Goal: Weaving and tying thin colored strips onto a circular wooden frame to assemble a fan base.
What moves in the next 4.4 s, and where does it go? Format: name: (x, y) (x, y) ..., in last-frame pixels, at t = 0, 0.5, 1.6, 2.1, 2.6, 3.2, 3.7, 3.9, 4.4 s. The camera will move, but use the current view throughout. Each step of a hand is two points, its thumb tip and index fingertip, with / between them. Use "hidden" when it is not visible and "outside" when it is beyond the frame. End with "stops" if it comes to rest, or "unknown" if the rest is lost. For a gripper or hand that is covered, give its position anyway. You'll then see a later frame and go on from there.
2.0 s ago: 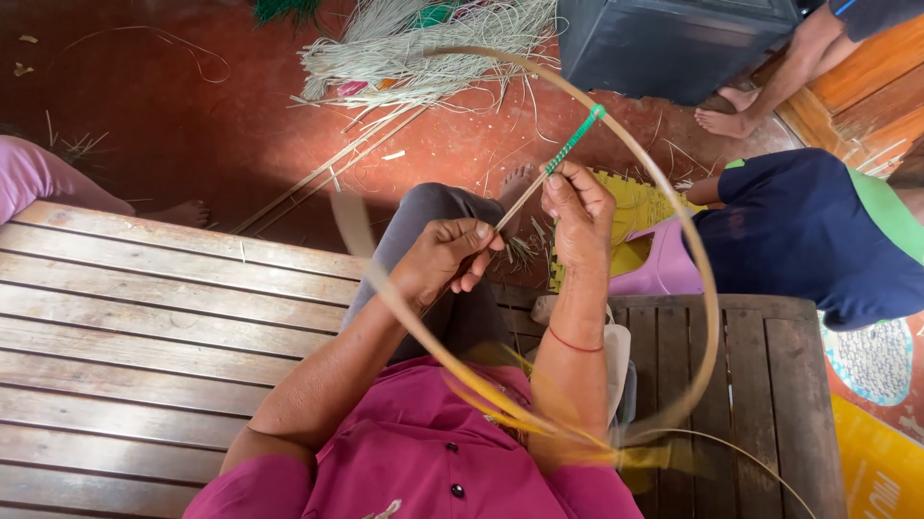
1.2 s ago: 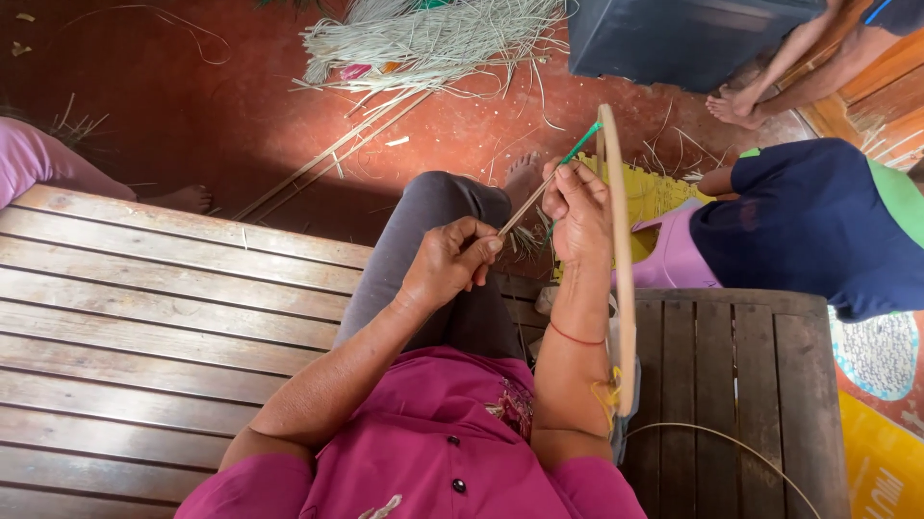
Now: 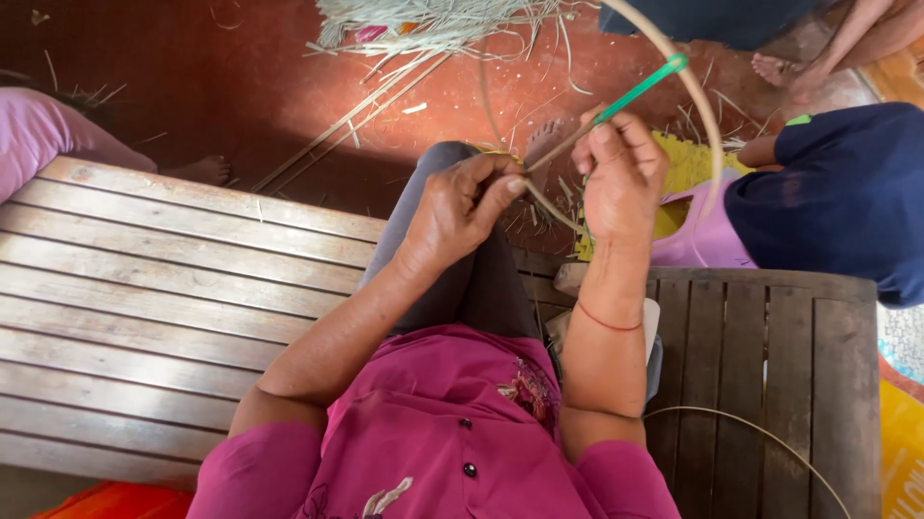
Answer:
circular wooden frame with center stick: (585, 130) (547, 221) (539, 221) (565, 240) (479, 145) (488, 146) (462, 135) (580, 241) (510, 170)
thin green strip: (635, 92) (600, 113) (559, 211) (545, 160) (540, 164) (549, 170) stops
left hand: (521, 179)/(520, 170) (509, 195)/(518, 214) (484, 274)/(479, 258) (478, 239)/(477, 235) (483, 230)/(479, 229) (488, 238)/(478, 226) (486, 220)/(487, 220) (492, 228)/(488, 226) (492, 233)/(490, 234)
right hand: (596, 124)/(588, 113) (572, 152)/(563, 140) (527, 244)/(520, 239) (518, 202)/(508, 186) (511, 201)/(507, 194) (514, 204)/(509, 196) (520, 205)/(515, 199) (518, 204)/(513, 198) (517, 211)/(514, 209)

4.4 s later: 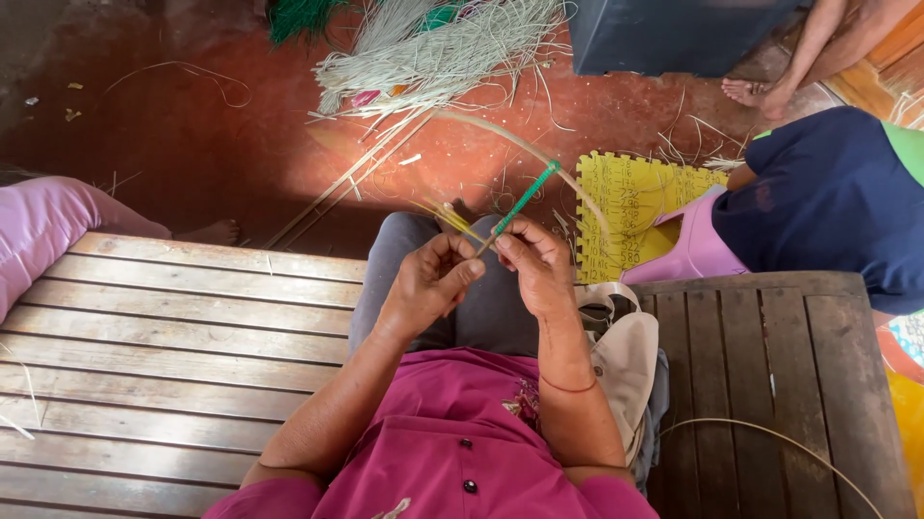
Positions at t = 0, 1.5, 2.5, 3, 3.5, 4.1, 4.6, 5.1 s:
circular wooden frame with center stick: (488, 202) (536, 213) (447, 254) (505, 284) (555, 260) (529, 270) (515, 223) (431, 161)
thin green strip: (524, 199) (542, 200) (537, 181) (538, 179) (540, 181) (504, 169) (473, 162) (481, 170)
left hand: (477, 260)/(476, 262) (481, 261)/(472, 248) (485, 239)/(493, 257) (487, 240)/(494, 254) (486, 241)/(491, 247) (454, 230)/(458, 231) (429, 234)/(429, 232) (449, 240)/(446, 242)
right hand: (499, 239)/(497, 237) (512, 231)/(503, 223) (514, 225)/(505, 219) (513, 224)/(504, 219) (510, 222)/(508, 216) (485, 208)/(478, 203) (460, 206)/(453, 209) (460, 218)/(456, 219)

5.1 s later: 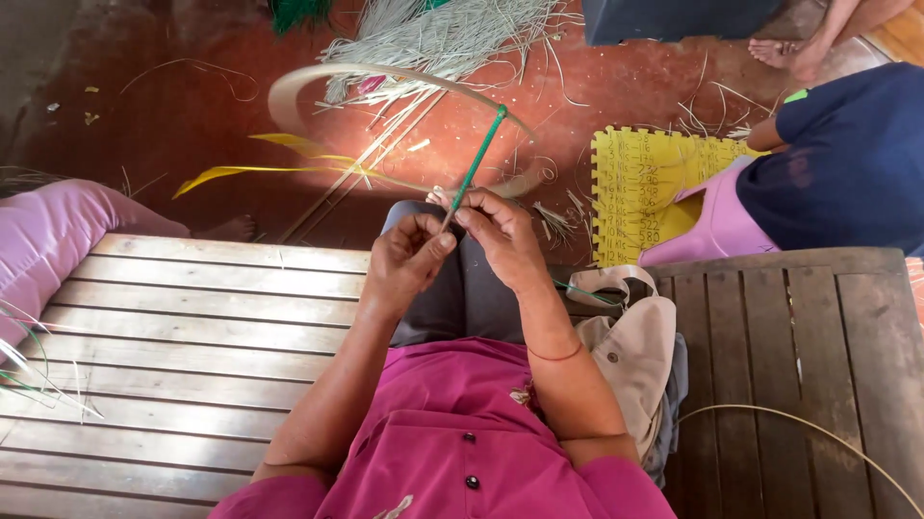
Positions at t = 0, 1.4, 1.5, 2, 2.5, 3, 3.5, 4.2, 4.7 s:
circular wooden frame with center stick: (426, 151) (554, 220) (554, 220) (424, 180) (440, 254) (464, 247) (489, 250) (453, 214) (461, 232)
thin green strip: (478, 159) (539, 157) (534, 155) (527, 155) (519, 151) (519, 146) (511, 156) (503, 149) (503, 142)
left hand: (448, 233)/(445, 235) (449, 248)/(448, 249) (444, 246)/(446, 251) (452, 253)/(455, 253) (455, 244)/(465, 262) (458, 241)/(468, 250) (454, 241)/(464, 250) (447, 230)/(460, 246) (453, 226)/(465, 242)
right hand: (458, 210)/(454, 212) (500, 194)/(492, 191) (497, 195)/(488, 188) (499, 200)/(488, 195) (496, 204)/(488, 201) (492, 206)/(487, 203) (485, 207)/(482, 203) (482, 206)/(474, 205) (483, 203)/(473, 203)

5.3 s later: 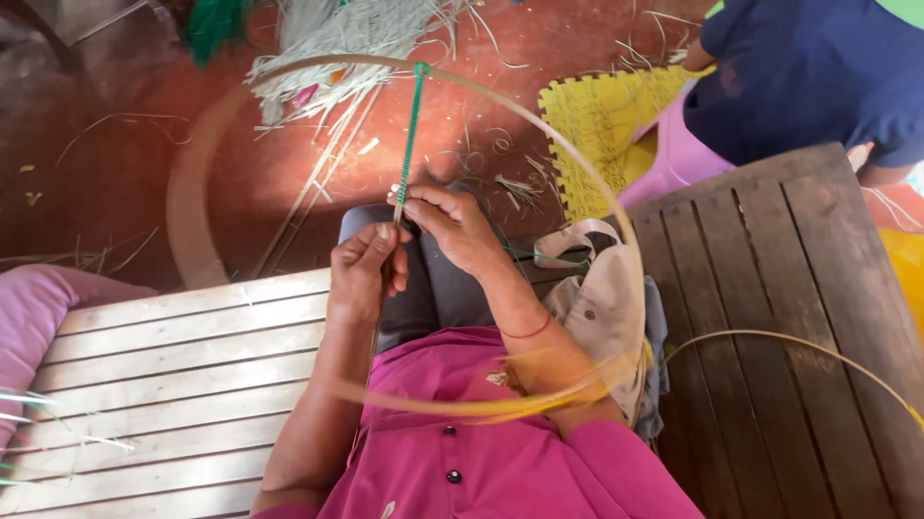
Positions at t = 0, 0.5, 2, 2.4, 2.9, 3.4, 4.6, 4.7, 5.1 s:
circular wooden frame with center stick: (404, 231) (462, 205) (421, 228) (472, 220) (327, 179) (379, 267) (318, 101) (244, 112) (277, 115)
thin green strip: (410, 134) (412, 139) (419, 140) (425, 149) (420, 157) (421, 151) (365, 126) (350, 124) (372, 129)
left hand: (389, 229)/(405, 240) (392, 228)/(404, 237) (395, 235)/(398, 239) (393, 238)/(399, 240) (390, 243)/(395, 243) (386, 228)/(404, 241) (357, 206)/(357, 195) (349, 206)/(347, 195) (357, 219)/(351, 208)
right hand: (402, 201)/(393, 204) (401, 207)/(394, 208) (398, 209)/(395, 213) (401, 199)/(394, 202) (399, 218)/(397, 219) (401, 218)/(399, 220) (428, 209)/(414, 203) (435, 208)/(424, 206) (430, 194)/(428, 194)

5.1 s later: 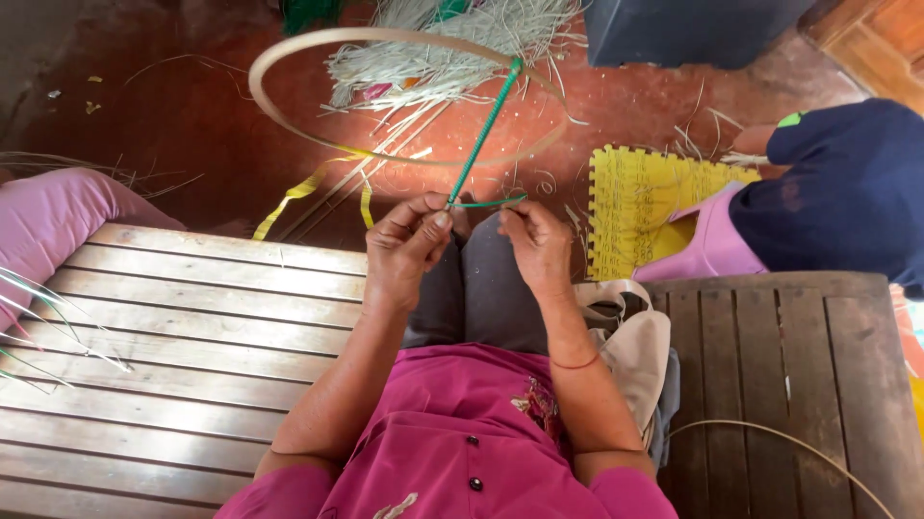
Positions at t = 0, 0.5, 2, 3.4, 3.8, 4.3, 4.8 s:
circular wooden frame with center stick: (411, 104) (512, 159) (420, 130) (470, 221) (482, 226) (465, 239) (447, 269)
thin green strip: (481, 140) (511, 163) (427, 158) (458, 307) (491, 282) (469, 292) (449, 298)
left hand: (446, 214)/(443, 203) (469, 225)/(466, 212) (396, 216)/(400, 206) (421, 273)/(429, 262) (279, 181)/(302, 166) (406, 156)/(419, 154) (402, 207)/(434, 206)
right hand: (507, 212)/(505, 211) (500, 188)/(479, 187) (452, 341)/(456, 334) (576, 217)/(553, 217) (579, 243)/(562, 239) (586, 252)/(566, 247) (569, 249)/(552, 238)

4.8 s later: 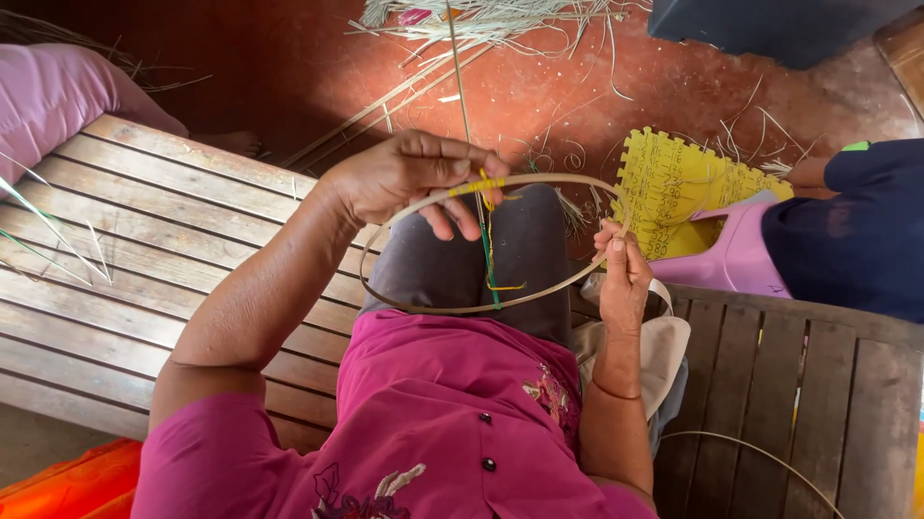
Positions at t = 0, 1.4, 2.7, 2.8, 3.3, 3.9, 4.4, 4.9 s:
circular wooden frame with center stick: (494, 242) (480, 256) (470, 230) (474, 230) (473, 224) (468, 221) (467, 223) (479, 203)
thin green strip: (491, 274) (473, 269) (467, 267) (470, 265) (473, 268) (472, 277) (472, 280) (487, 248)
left hand: (474, 169)/(505, 173) (460, 205)/(504, 197) (466, 153)/(463, 153) (469, 153)/(465, 153) (457, 138)/(451, 142) (444, 121)/(436, 113) (448, 114)/(456, 124) (421, 119)/(422, 121)
right hand: (622, 241)/(604, 225) (606, 244)/(591, 226) (553, 257)/(550, 243) (490, 256)/(492, 241) (464, 265)/(462, 254) (462, 282)/(462, 268) (461, 283)/(461, 271) (487, 266)/(488, 243)

